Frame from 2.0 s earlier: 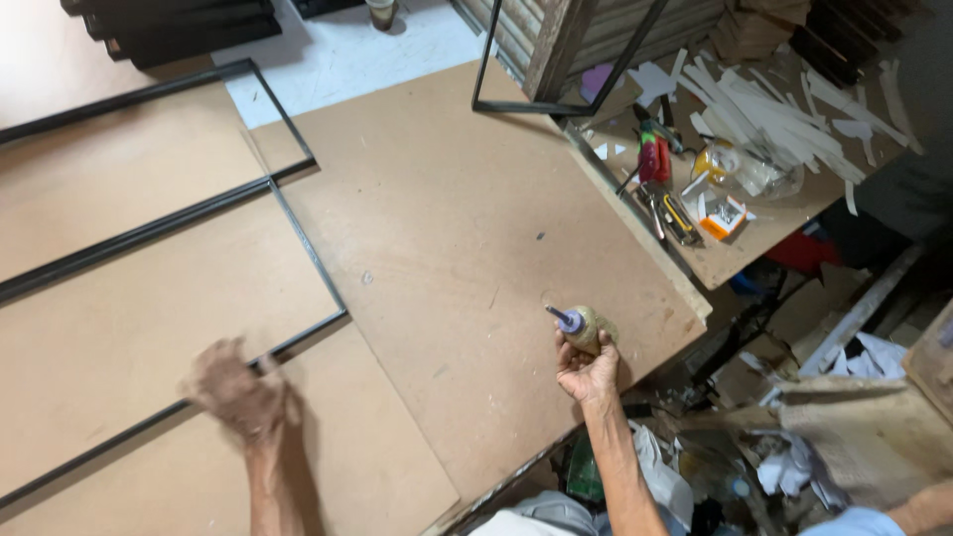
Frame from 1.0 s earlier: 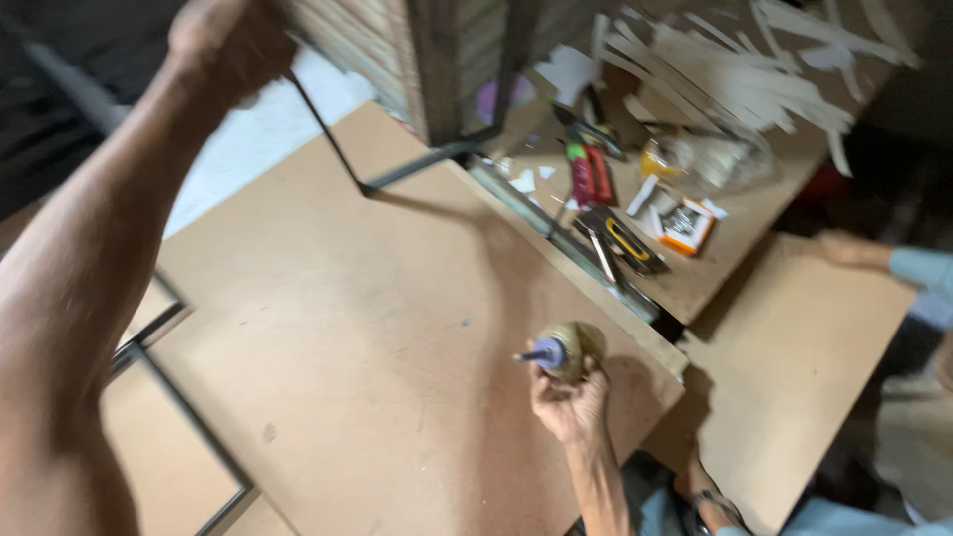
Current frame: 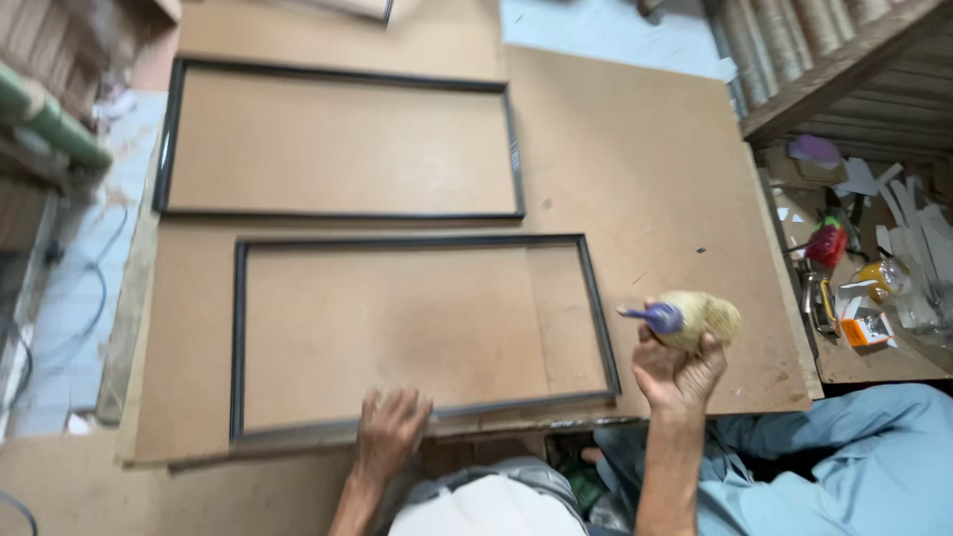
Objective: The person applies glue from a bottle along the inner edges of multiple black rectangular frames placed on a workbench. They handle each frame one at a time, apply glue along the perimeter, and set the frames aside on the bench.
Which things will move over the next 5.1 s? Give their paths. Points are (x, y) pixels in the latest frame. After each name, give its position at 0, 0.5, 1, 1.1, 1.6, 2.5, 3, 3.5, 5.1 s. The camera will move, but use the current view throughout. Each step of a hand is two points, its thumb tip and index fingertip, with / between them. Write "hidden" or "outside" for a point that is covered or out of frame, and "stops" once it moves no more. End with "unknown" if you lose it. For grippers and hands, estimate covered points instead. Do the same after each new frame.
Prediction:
yellowish glue bottle with purple nozzle: (691, 319) (438, 262) (309, 313) (308, 315) (310, 324) (302, 189) (320, 220) (475, 221) (625, 386)
black rectangular frame: (421, 332) (397, 305) stops
left hand: (420, 420)/(424, 397) (288, 381)/(211, 396) (296, 384)/(232, 396) (294, 383)/(233, 396) (300, 384)/(238, 397) (306, 392)/(243, 404) (301, 386)/(233, 399) (290, 382)/(207, 397) unknown
right hand: (699, 333)/(684, 304) (433, 285)/(423, 237) (310, 337)/(294, 298) (308, 339)/(294, 301) (307, 346)/(294, 308) (294, 201)/(292, 180) (309, 241)/(303, 197) (454, 235)/(466, 200) (610, 388)/(621, 353)

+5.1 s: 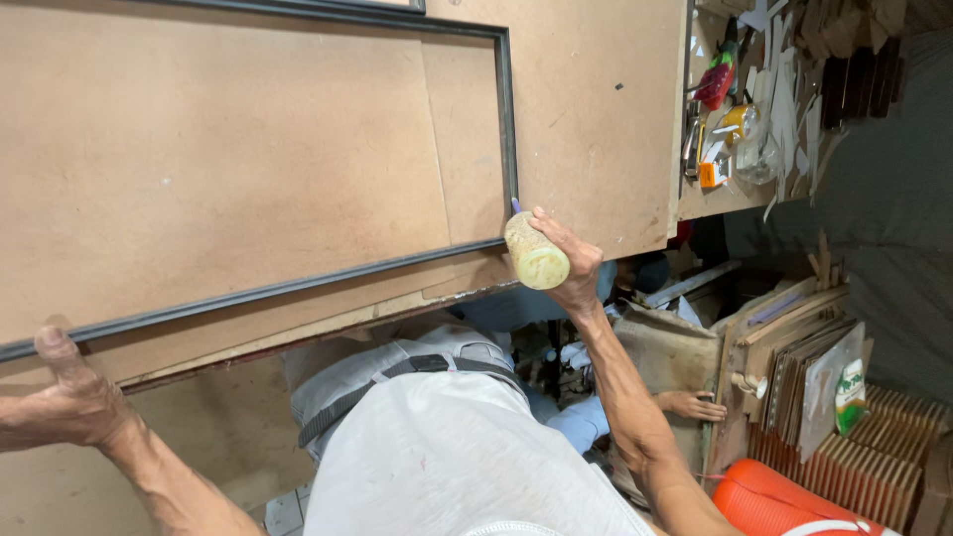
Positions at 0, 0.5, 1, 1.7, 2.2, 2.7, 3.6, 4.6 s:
yellowish glue bottle with purple nozzle: (535, 252) (554, 227) (446, 195) (8, 229) (65, 217) (459, 210) (649, 180) (314, 213)
black rectangular frame: (223, 156) (223, 156) (223, 156) (223, 156) (223, 156) (223, 156) (225, 128) outside
right hand: (517, 252)/(535, 216) (538, 242)/(546, 207) (443, 230)/(431, 191) (60, 260)/outside (82, 254)/(56, 207) (456, 229)/(447, 202) (646, 188)/(647, 177) (354, 193)/(303, 204)

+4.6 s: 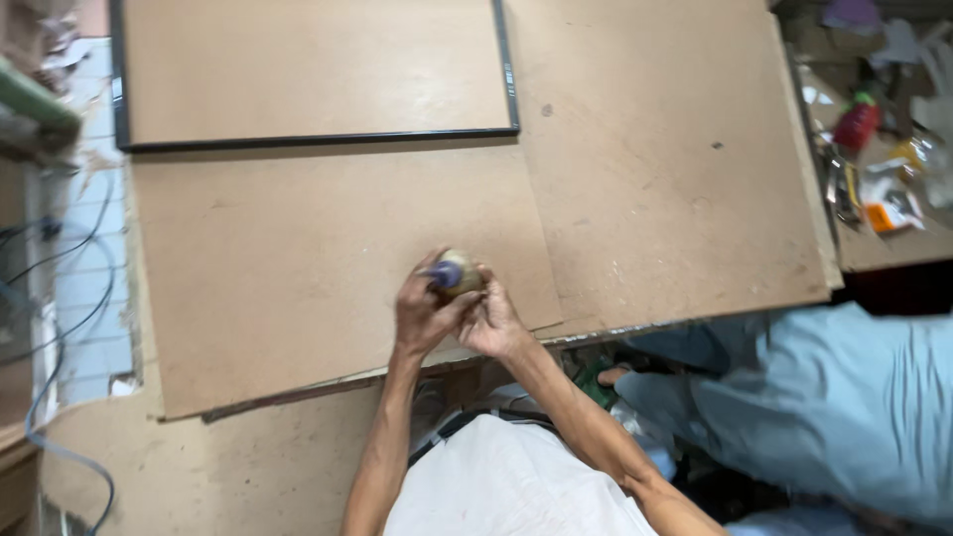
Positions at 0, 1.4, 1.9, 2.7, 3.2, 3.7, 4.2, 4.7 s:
yellowish glue bottle with purple nozzle: (454, 274) (507, 282) (463, 440) (485, 419) (735, 283) (926, 178) (518, 238) (506, 235)
left hand: (477, 295)/(443, 245) (436, 318)/(430, 298) (451, 441)/(474, 399) (494, 425)/(510, 396) (412, 359)/(421, 342) (402, 363)/(415, 349) (319, 362)/(278, 354) (324, 357)/(295, 348)
right hand: (483, 259)/(449, 272) (507, 317)/(491, 272) (477, 473)/(436, 434) (459, 454)/(463, 398) (699, 313)/(711, 243) (837, 246)/(895, 112) (493, 250)/(509, 208) (469, 346)/(460, 320)

